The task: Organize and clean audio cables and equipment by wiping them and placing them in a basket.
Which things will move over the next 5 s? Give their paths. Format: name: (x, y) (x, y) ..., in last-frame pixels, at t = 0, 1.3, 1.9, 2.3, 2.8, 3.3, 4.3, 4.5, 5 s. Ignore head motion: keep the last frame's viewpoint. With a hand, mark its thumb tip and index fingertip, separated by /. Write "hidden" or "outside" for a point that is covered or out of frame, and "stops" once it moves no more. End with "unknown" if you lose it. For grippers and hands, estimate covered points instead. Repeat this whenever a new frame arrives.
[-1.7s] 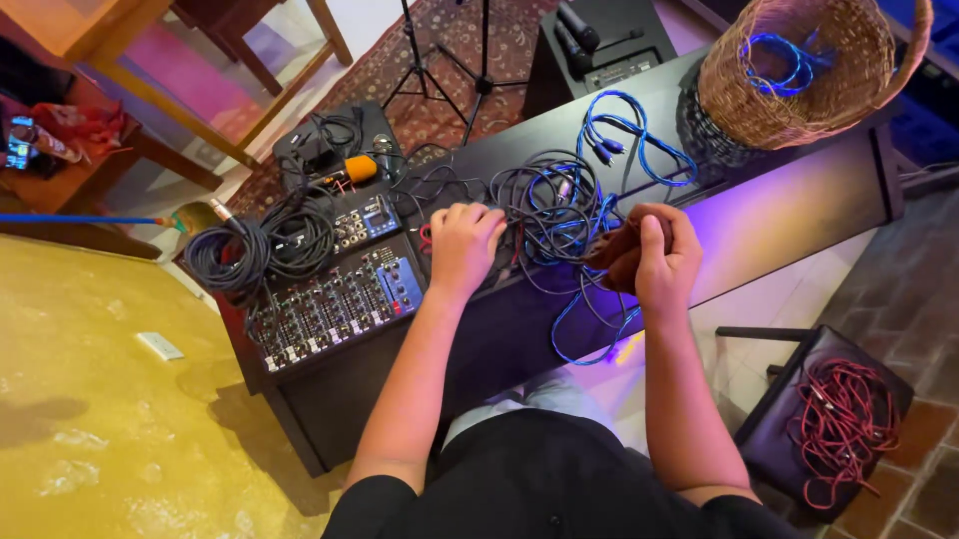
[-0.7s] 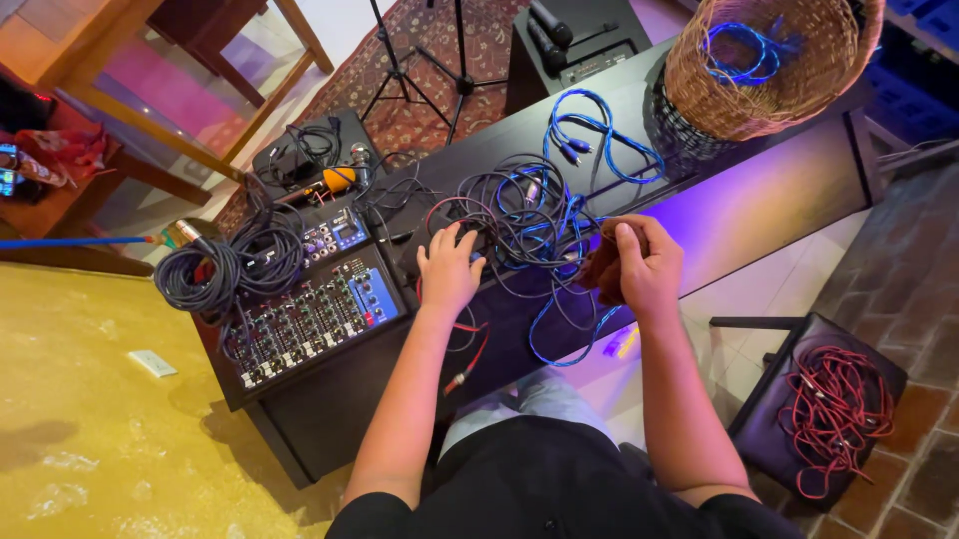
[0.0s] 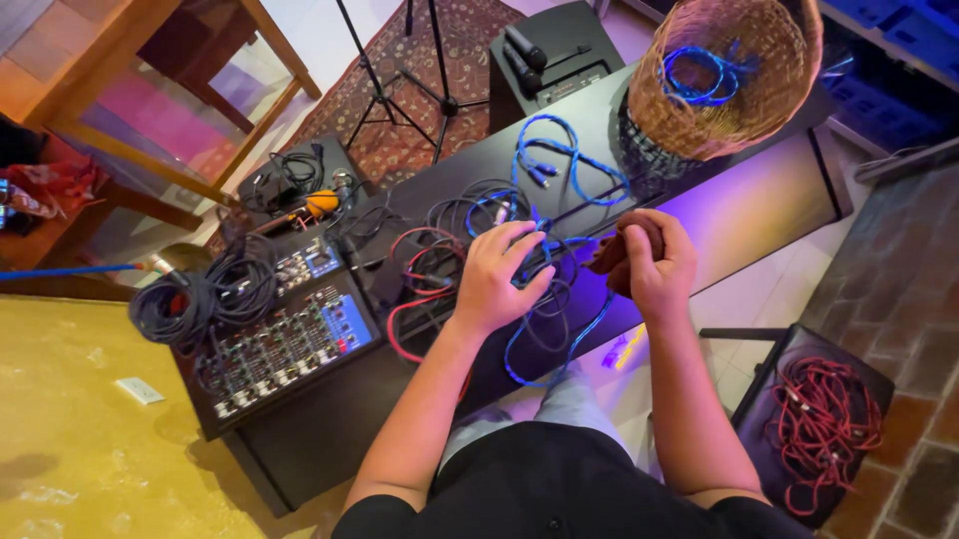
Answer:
long blue braided cable: (557, 187) (521, 215) (548, 228) (617, 202) (591, 161) (603, 147) (534, 168) (542, 203) (673, 78)
brown cloth: (614, 255) (643, 210) (681, 204) (706, 218) (655, 196) (657, 181) (654, 228) (627, 271) (710, 206)
tangled black cables: (502, 247) (471, 286) (471, 286) (471, 286) (479, 309) (484, 298) (528, 298) stops
left hand: (550, 272)/(538, 235) (594, 245)/(580, 220) (623, 181)/(613, 197) (647, 168)/(628, 195) (566, 279)/(508, 232) (571, 265)/(536, 219) (572, 136)/(583, 137) (596, 130)/(606, 123) (637, 185)/(634, 166)
right hand: (634, 228)/(631, 217) (628, 207)/(632, 191) (669, 208)/(668, 178) (689, 214)/(693, 209) (662, 152)/(676, 148) (675, 139)/(686, 136) (639, 195)/(647, 183) (608, 239)/(610, 219) (717, 155)/(745, 142)

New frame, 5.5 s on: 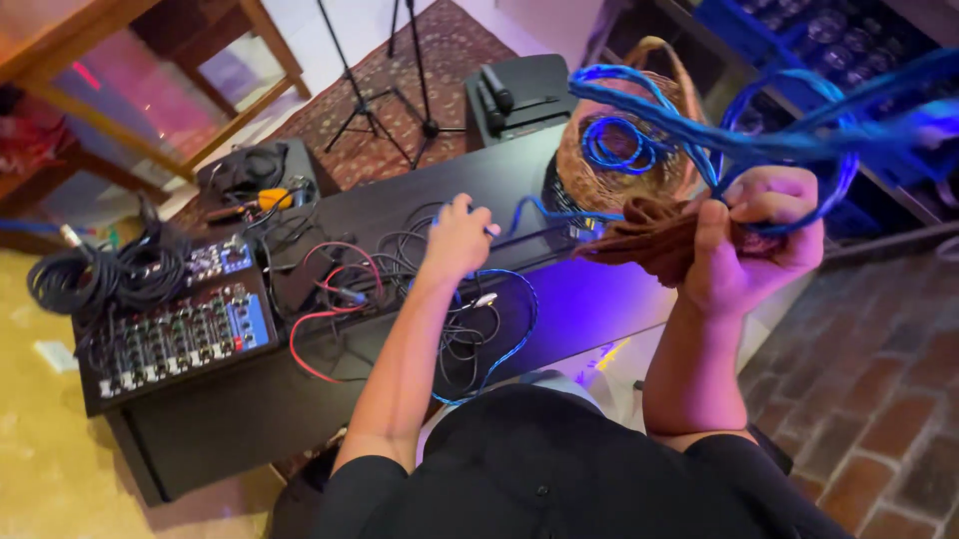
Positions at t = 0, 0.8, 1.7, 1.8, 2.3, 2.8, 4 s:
long blue braided cable: (734, 142) (522, 163) (650, 136) (633, 138) (509, 218) (571, 149) (802, 148)
brown cloth: (652, 240) (547, 250) (603, 220) (604, 227) (535, 307) (549, 259) (721, 230)
tangled black cables: (450, 292) (470, 301) stops
left hand: (494, 233)/(491, 222) (439, 132)/(464, 151) (482, 190)/(493, 183) (472, 164)/(480, 169) (432, 140)/(458, 157) (505, 229)/(483, 158) (499, 202)/(510, 198)
right hand: (710, 200)/(743, 211) (540, 214)/(554, 190) (638, 166)/(693, 164) (630, 170)/(683, 136) (519, 265)/(507, 225) (577, 201)/(588, 190) (824, 177)/(881, 171)

